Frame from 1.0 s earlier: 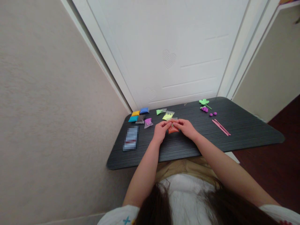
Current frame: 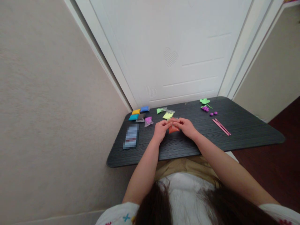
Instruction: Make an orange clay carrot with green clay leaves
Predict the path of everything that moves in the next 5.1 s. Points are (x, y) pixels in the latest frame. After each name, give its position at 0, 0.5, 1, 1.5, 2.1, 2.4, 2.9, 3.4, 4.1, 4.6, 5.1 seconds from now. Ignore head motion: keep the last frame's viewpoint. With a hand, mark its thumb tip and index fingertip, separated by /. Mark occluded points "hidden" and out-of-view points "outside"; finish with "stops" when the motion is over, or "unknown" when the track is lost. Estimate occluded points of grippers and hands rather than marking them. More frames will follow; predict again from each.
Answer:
clear bag of orange clay: (173, 127) (173, 126) (172, 126) (172, 127) (173, 126) (169, 121) (162, 119) (159, 120) (155, 117) (159, 116) (171, 119)
left hand: (172, 123)/(172, 126) (172, 123)/(171, 125) (171, 122)/(171, 124) (172, 123)/(173, 123) (175, 126)/(173, 119) (168, 120)/(164, 116) (157, 119)/(157, 117) (155, 119)/(153, 118) (151, 119)/(151, 118) (156, 118)/(156, 116) (169, 124)/(167, 119)
right hand: (175, 123)/(176, 126) (175, 123)/(176, 126) (175, 123)/(175, 126) (176, 121)/(175, 119) (179, 119)/(177, 117) (178, 119)/(178, 117) (180, 118)/(179, 116) (188, 111)/(187, 116) (187, 112)/(184, 117) (179, 125)/(176, 124) (174, 124)/(173, 121)

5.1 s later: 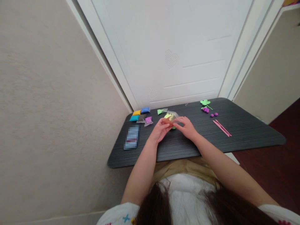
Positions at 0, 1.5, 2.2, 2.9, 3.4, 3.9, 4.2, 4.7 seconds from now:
clear bag of orange clay: (172, 120) (173, 122) (176, 124) (175, 125) (175, 126) (177, 126) (175, 124) (174, 126)
left hand: (170, 125)/(168, 120) (172, 125)/(174, 127) (173, 126)/(175, 125) (170, 123)/(172, 122) (169, 123)/(172, 122) (174, 126)/(175, 123) (172, 125)/(172, 125) (173, 126)/(175, 125)

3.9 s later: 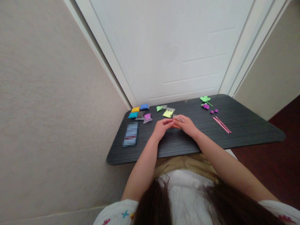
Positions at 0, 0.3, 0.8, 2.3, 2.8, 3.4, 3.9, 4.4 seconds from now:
clear bag of orange clay: (176, 122) (174, 121) (174, 123) (171, 126) (171, 127) (172, 127) (153, 117) (150, 118)
orange clay piece: hidden hidden hidden hidden hidden (183, 114) (184, 121) (185, 123)
left hand: (173, 123)/(174, 120) (171, 122)/(171, 121) (172, 123)/(174, 121) (171, 123)/(172, 123) (173, 124)/(174, 124) (174, 126)/(174, 125) (152, 115)/(154, 116) (149, 117)/(151, 116)
right hand: (174, 121)/(174, 120) (176, 120)/(175, 121) (174, 123)/(175, 123) (178, 120)/(175, 120) (175, 121)/(173, 120) (185, 110)/(183, 112) (184, 120)/(183, 120) (184, 125)/(184, 124)

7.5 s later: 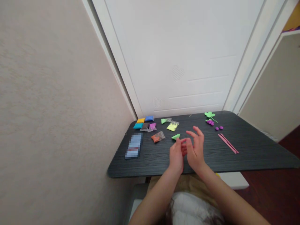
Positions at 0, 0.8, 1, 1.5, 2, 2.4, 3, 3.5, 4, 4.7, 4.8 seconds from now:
orange clay piece: hidden (180, 148) (187, 144) (183, 143) (180, 147) (181, 147) (178, 151) (180, 152) (182, 155) stops
left hand: (179, 139)/(187, 139) (168, 128)/(176, 119) (174, 132)/(180, 120) (181, 136)/(188, 133) (181, 137)/(181, 134) (179, 138)/(179, 131) (178, 155)/(178, 149) (180, 157)/(180, 149) (181, 158)/(181, 154) stops
right hand: (189, 139)/(187, 131) (187, 134)/(185, 118) (194, 127)/(193, 114) (194, 127)/(193, 116) (186, 148)/(184, 141) (184, 153)/(182, 147) (181, 158)/(178, 150) (183, 156)/(181, 154) (184, 158)/(181, 152) (183, 160)/(182, 154) (184, 159)/(182, 155)

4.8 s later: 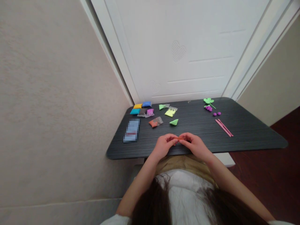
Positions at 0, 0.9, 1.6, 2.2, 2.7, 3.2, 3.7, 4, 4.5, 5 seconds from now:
orange clay piece: (179, 139) (180, 135) (178, 133) (180, 136) (180, 135) (179, 137) (177, 137) (184, 144) (194, 158) (174, 132)
left hand: (178, 140)/(180, 139) (182, 140)/(181, 133) (174, 134)/(174, 130) (178, 137)/(178, 134) (178, 138)/(179, 132) (181, 142)/(182, 135) (180, 141)/(177, 130) (189, 149)/(191, 136) (196, 158)/(204, 148) (176, 132)/(184, 128)
right hand: (181, 142)/(179, 139) (184, 137)/(183, 135) (189, 133)/(187, 128) (185, 138)/(183, 134) (185, 137)/(183, 136) (184, 138)/(183, 135) (189, 134)/(185, 133) stops

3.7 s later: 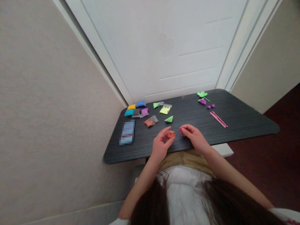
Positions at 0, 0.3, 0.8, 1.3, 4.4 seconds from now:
orange clay piece: (171, 134) (175, 142) (184, 156) (165, 130) hidden
left hand: (174, 138)/(171, 128) (180, 146)/(181, 133) (187, 155)/(194, 145) (167, 131)/(175, 126) (140, 116)/(157, 104)
right hand: (183, 130)/(179, 129) (183, 129)/(180, 130) (183, 130)/(180, 131) (182, 131)/(180, 131) (155, 140)/(149, 115)

